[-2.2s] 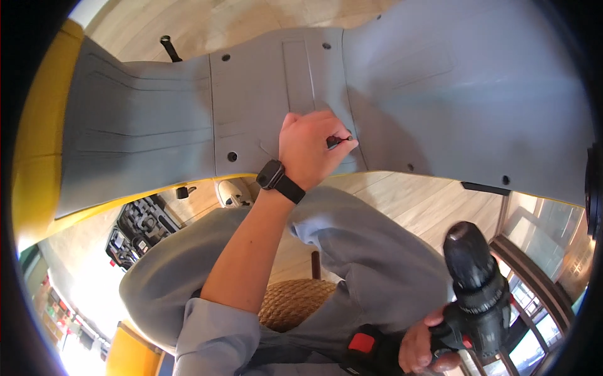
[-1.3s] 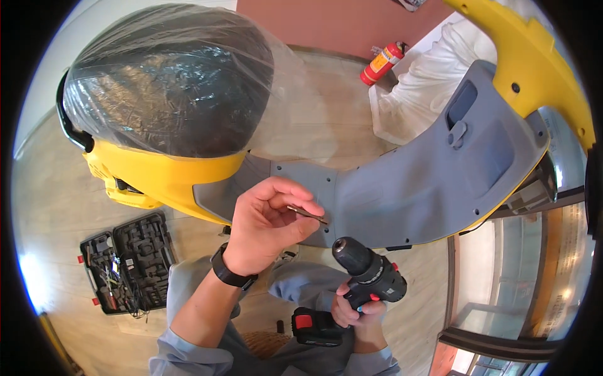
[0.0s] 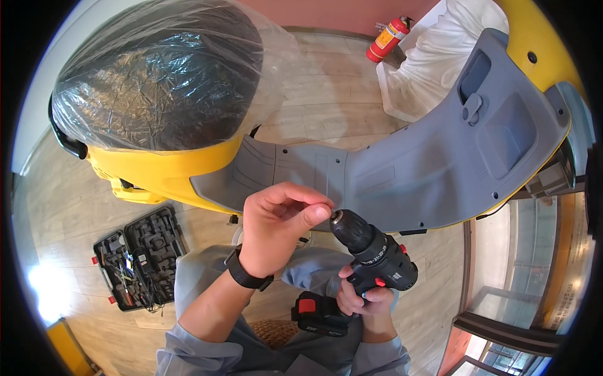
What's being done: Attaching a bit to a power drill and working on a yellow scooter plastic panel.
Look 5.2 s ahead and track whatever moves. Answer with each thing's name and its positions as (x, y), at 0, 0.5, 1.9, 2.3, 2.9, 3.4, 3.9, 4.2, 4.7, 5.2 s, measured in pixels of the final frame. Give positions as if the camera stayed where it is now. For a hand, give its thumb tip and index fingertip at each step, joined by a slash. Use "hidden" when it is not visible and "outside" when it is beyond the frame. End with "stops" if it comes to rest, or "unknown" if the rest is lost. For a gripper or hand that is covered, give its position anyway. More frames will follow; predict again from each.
black and red cordless drill: (379, 264) (372, 265) (364, 264) (363, 265) (364, 262) (367, 265) (367, 264) (367, 268) (363, 271) (361, 282)
metal screwdriver bit: (330, 211) (323, 210) (316, 196) (318, 201) (318, 192) (320, 196) (320, 194) (322, 197) (322, 198) (319, 212)
left hand: (325, 212)/(321, 203) (315, 202)/(314, 208) (309, 190)/(321, 190) (306, 194)/(320, 195) (327, 213)/(334, 187) (330, 218)/(339, 190) (323, 213)/(339, 185) (322, 215)/(338, 185) (312, 202)/(340, 193) (315, 209)/(341, 218)
right hand: (375, 297)/(339, 269) (362, 297)/(331, 268) (345, 294)/(325, 259) (346, 296)/(324, 260) (344, 291)/(326, 256) (349, 296)/(326, 261) (348, 295)/(326, 260) (342, 297)/(327, 259) (333, 297)/(328, 264) (333, 303)/(327, 268)

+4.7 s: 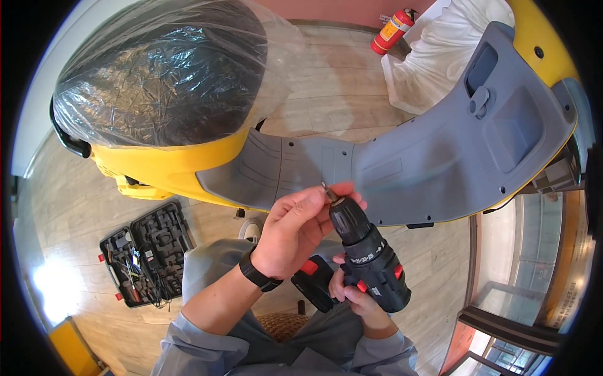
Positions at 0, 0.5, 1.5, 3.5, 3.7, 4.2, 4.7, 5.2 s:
black and red cordless drill: (370, 265) (368, 276) (368, 281) (350, 312) (348, 306) (339, 284) (368, 255) (372, 256)
metal screwdriver bit: (329, 192) (326, 206) (327, 216) (343, 284) (339, 260) (319, 215) (319, 190) (319, 206)
left hand: (319, 195)/(347, 186) (323, 203)/(348, 211) (317, 202)/(347, 214) (346, 287)/(345, 278) (337, 247)/(333, 247) (314, 200)/(317, 214) (311, 179)/(321, 189) (319, 191)/(305, 215)
right hand: (340, 291)/(335, 258) (340, 298)/(334, 262) (334, 299)/(334, 270) (342, 291)/(347, 275) (338, 284)/(344, 261) (333, 268)/(340, 244) (357, 284)/(337, 258) (358, 288)/(340, 270)

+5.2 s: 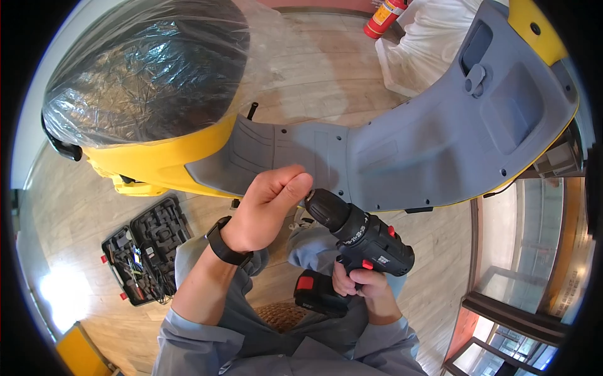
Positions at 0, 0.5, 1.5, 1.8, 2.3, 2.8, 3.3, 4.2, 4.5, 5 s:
black and red cordless drill: (367, 243) (368, 244) (346, 265) (330, 263) (329, 261) (339, 260) (324, 258) (341, 253) (338, 259) (345, 266)
metal screwdriver bit: (307, 193) hidden hidden (311, 178) (311, 177) (309, 174) (275, 159) (288, 180) (287, 180) (293, 190)
left hand: (306, 177)/(294, 202) (314, 187)/(295, 205) (309, 190)/(302, 193) (304, 178)/(314, 181) (306, 177)/(313, 186) (306, 176)/(309, 177) (273, 156)/(279, 165) (321, 189)/(296, 189) (320, 196)/(299, 190) (311, 204)/(297, 193)
right hand: (354, 277)/(335, 258) (358, 278)/(353, 283) (329, 263)/(336, 241) (336, 249)/(339, 232) (328, 250)/(345, 227) (326, 252)/(335, 225) (324, 253)/(342, 223) (330, 245)/(349, 216) (330, 250)/(351, 220) (339, 249)/(353, 225)

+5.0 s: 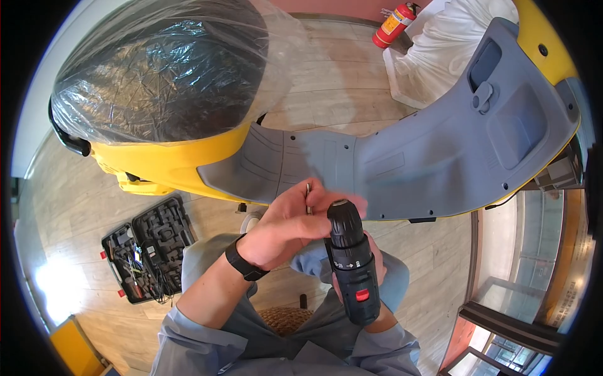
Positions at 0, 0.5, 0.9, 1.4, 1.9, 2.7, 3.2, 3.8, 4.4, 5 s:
black and red cordless drill: (354, 273) (352, 276) (353, 275) (350, 277) (353, 299) (345, 320) (348, 289) (370, 258) (372, 257) (375, 271)
metal screwdriver bit: (308, 197) (303, 199) (310, 205) (311, 209) (317, 248) (306, 304) (313, 224) (312, 191) (323, 192) (335, 214)
left hand: (326, 212)/(312, 201) (336, 243)/(307, 203) (342, 248)/(313, 210) (340, 247)/(310, 210) (327, 317)/(312, 257) (322, 344)/(309, 298) (327, 221)/(313, 228) (307, 195)/(312, 179) (322, 196)/(324, 190) (329, 219)/(332, 216)
right hand: (346, 255)/(361, 233) (337, 260)/(366, 234) (335, 253)/(352, 221) (355, 254)/(351, 237) (352, 275)/(380, 270) (362, 273)/(384, 298) (348, 264)/(367, 245) (342, 282)/(342, 282) (342, 283)/(345, 281) (345, 289)/(344, 280)

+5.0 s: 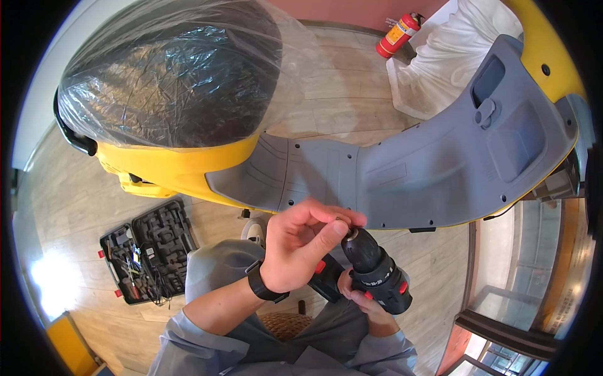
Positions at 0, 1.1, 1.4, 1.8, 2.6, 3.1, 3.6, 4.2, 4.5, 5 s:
black and red cordless drill: (377, 278) (384, 280) (386, 281) (380, 282) (381, 283) (380, 281) (373, 282) (344, 276) (349, 263) (354, 263)
metal screwdriver bit: (344, 224) (347, 243) (323, 214) (332, 222) (332, 224) (337, 223) (340, 225) (282, 194) (305, 207) (312, 205)
left hand: (338, 229)/(341, 226) (344, 251)/(347, 243) (303, 203)/(308, 208) (312, 204)/(322, 212) (320, 216)/(318, 217) (333, 230)/(332, 219) (330, 220)/(342, 221) (288, 174)/(304, 187) (328, 197)/(337, 207) (325, 191)/(334, 209)
right hand: (348, 295)/(347, 287) (362, 307)/(345, 284) (353, 300)/(354, 289) (347, 300)/(351, 270) (350, 303)/(355, 263) (347, 301)/(356, 263) (344, 297)/(353, 259) (330, 275)/(353, 238) (334, 263)/(363, 230) (339, 264)/(366, 235)

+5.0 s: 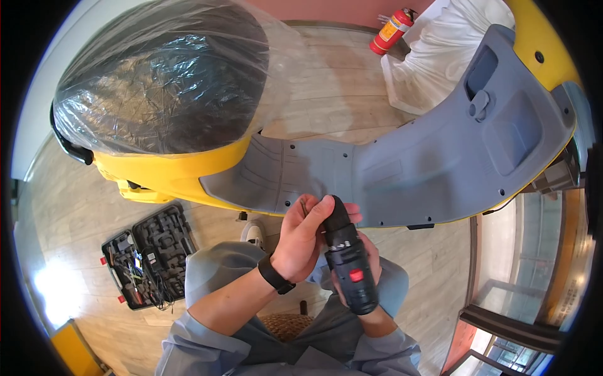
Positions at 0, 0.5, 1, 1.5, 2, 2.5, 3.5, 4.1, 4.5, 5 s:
black and red cordless drill: (350, 262) (376, 263) (374, 265) (375, 262) (367, 266) (372, 264) (357, 266) (365, 262) (356, 269) (360, 271)
metal screwdriver bit: (304, 206) (284, 198) (320, 199) (329, 207) (323, 208) (331, 207) (323, 201) (326, 198) (324, 199) (329, 202)
left hand: (317, 191)/(327, 209) (280, 188)/(282, 200) (305, 193)/(307, 187) (320, 205)/(325, 201) (313, 197)/(322, 201) (323, 200)/(337, 198) (313, 191)/(323, 194) (320, 197)/(334, 195) (322, 197)/(333, 199) (323, 199)/(337, 203)
right hand: (335, 264)/(361, 234) (360, 290)/(350, 288) (355, 293)/(347, 290) (356, 291)/(343, 281) (340, 290)/(339, 289) (342, 288)/(343, 288) (334, 276)/(353, 240) (332, 282)/(337, 273) (332, 273)/(350, 243) (335, 271)/(357, 241)

